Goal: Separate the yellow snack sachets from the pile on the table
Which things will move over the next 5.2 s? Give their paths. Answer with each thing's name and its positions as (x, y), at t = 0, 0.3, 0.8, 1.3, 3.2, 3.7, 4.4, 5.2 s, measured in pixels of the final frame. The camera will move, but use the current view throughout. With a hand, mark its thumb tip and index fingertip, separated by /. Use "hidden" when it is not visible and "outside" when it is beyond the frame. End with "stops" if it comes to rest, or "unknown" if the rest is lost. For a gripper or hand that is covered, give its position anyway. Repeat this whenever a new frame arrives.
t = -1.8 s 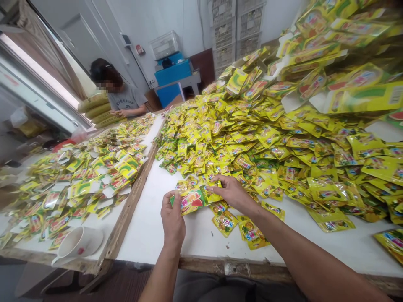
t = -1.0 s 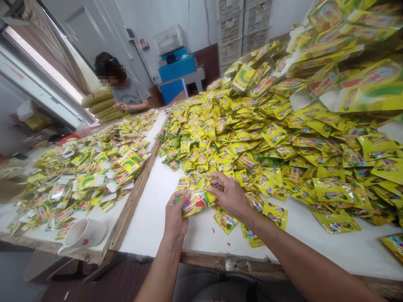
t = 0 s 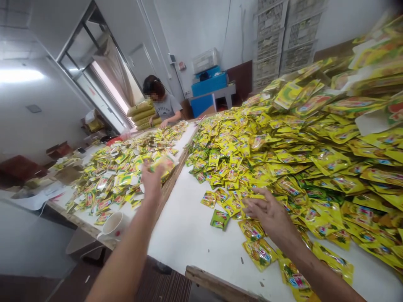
small yellow snack box: hidden hidden hidden hidden (308, 135) (219, 196) (235, 213) (232, 217)
green snack sachet: (220, 220) (220, 220) (230, 205) (232, 209) hidden hidden hidden hidden
yellow snack sachet: (209, 199) (209, 199) (214, 205) (222, 205) hidden hidden hidden hidden
left hand: (168, 163)/(155, 159) (198, 178)/(192, 177) (211, 202)/(205, 202) (231, 210)/(223, 201) (241, 213)/(240, 217) (228, 203)/(225, 195) (229, 210)/(231, 208) (235, 213)/(231, 203)
right hand: (246, 199)/(249, 191) (228, 220)/(220, 207) (233, 212)/(229, 212) (234, 210)/(232, 204) (321, 122)/(324, 120) (230, 214)/(231, 209) (260, 200)/(259, 201) (241, 198)/(245, 198)

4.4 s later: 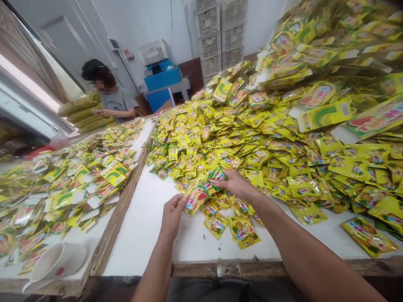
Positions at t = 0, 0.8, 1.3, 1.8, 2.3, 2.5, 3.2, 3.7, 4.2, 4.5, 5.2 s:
small yellow snack box: (196, 198) (193, 203) (192, 203) (188, 212) (192, 215) (136, 179) (115, 175) stops
small stack of yellow sachets: hidden hidden hidden hidden hidden hidden hidden (198, 189) (197, 195) stops
left hand: (188, 197)/(190, 195) (192, 198)/(190, 190) (191, 198)/(188, 191) (192, 200)/(191, 196) (195, 206)/(193, 201) (138, 176)/(133, 173) (160, 171)/(159, 171) (185, 187)/(183, 190) (189, 194)/(188, 191) (190, 195)/(186, 193) (188, 191)/(191, 194)
right hand: (210, 181)/(210, 182) (196, 183)/(200, 183) (196, 189)/(196, 193) (191, 208)/(192, 208) (191, 208)/(195, 215) (227, 163)/(226, 162) (216, 170)/(216, 169) (195, 190)/(199, 179) (197, 193)/(200, 189) (192, 196)/(196, 192) (195, 193)/(197, 184)

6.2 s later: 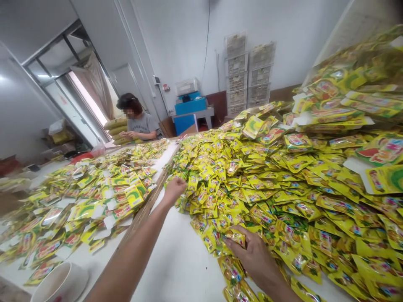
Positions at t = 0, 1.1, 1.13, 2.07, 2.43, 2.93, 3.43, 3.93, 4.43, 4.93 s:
small yellow snack box: hidden hidden hidden hidden hidden (190, 210) (205, 237) (204, 244) (206, 258) (214, 269)
small yellow snack box: hidden hidden hidden hidden hidden (181, 202) (180, 210) stops
small stack of yellow sachets: (235, 239) hidden hidden hidden (242, 232) (242, 231) (246, 229) (242, 232) (233, 236) (228, 245)
left hand: (191, 185)/(188, 186) (293, 143)/(295, 118) (309, 139)/(318, 109) (307, 108)/(327, 89) unknown

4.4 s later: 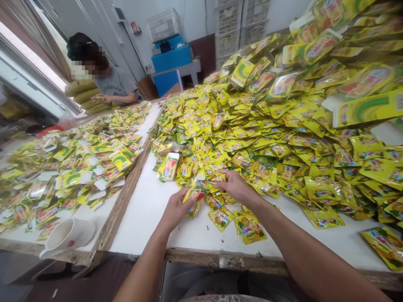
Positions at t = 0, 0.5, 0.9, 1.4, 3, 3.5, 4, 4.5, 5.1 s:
small yellow snack box: (195, 196) (201, 202) (198, 204) (200, 207) (125, 170) stops
small yellow snack box: (169, 167) (169, 167) (169, 167) (169, 167) (169, 167) (170, 164) (179, 198) (178, 204) (165, 204)
small stack of yellow sachets: (217, 178) (212, 185) (211, 185) (211, 189) hidden hidden hidden hidden hidden
green snack sachet: hidden hidden hidden hidden (180, 150) (189, 153) (194, 180) (192, 191) (173, 189)
left hand: (197, 196)/(200, 195) (206, 200)/(207, 193) (199, 197)/(203, 191) (204, 201)/(207, 199) (123, 165)/(120, 165) (174, 168)/(167, 166) (180, 195)/(180, 186) (180, 197)/(182, 192) (164, 196)/(166, 193)
right hand: (212, 182)/(211, 174) (208, 185)/(209, 181) (211, 183)/(221, 188) (209, 191)/(218, 194) (179, 160)/(176, 149) (194, 156)/(191, 149) (200, 177)/(196, 172) (192, 189)/(192, 184) (189, 174)/(184, 174)

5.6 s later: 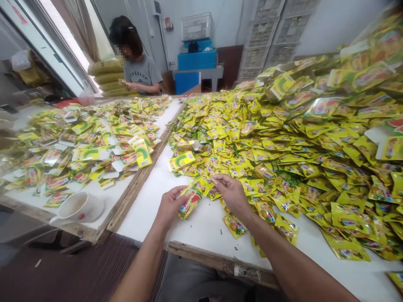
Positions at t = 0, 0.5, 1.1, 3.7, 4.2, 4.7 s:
small yellow snack box: (182, 160) (182, 160) (182, 160) (182, 160) (182, 160) (182, 170)
left hand: (192, 194)/(190, 188) (197, 197)/(194, 190) (192, 198)/(192, 195) (147, 142)/(123, 146) (150, 129)/(125, 131) unknown
right hand: (209, 180)/(209, 181) (215, 178)/(213, 177) (207, 189)/(209, 182) unknown

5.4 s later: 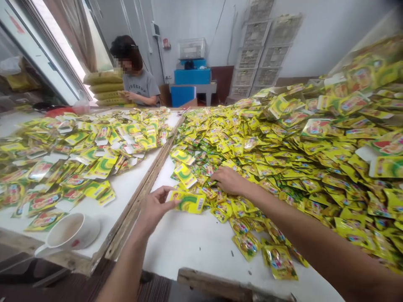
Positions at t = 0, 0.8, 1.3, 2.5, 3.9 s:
small yellow snack box: (188, 202) (215, 214) (200, 213) (193, 216) (199, 231)
green snack sachet: hidden hidden (208, 168) (228, 195) (219, 203)
left hand: (181, 202)/(177, 193) (231, 217)/(222, 214) (209, 208)/(201, 206) (195, 207)/(180, 209) (207, 221)/(203, 208)
right hand: (218, 181)/(213, 184) (230, 219)/(228, 211) (214, 175)/(207, 172) (232, 193)/(232, 195) (223, 196)/(220, 193)

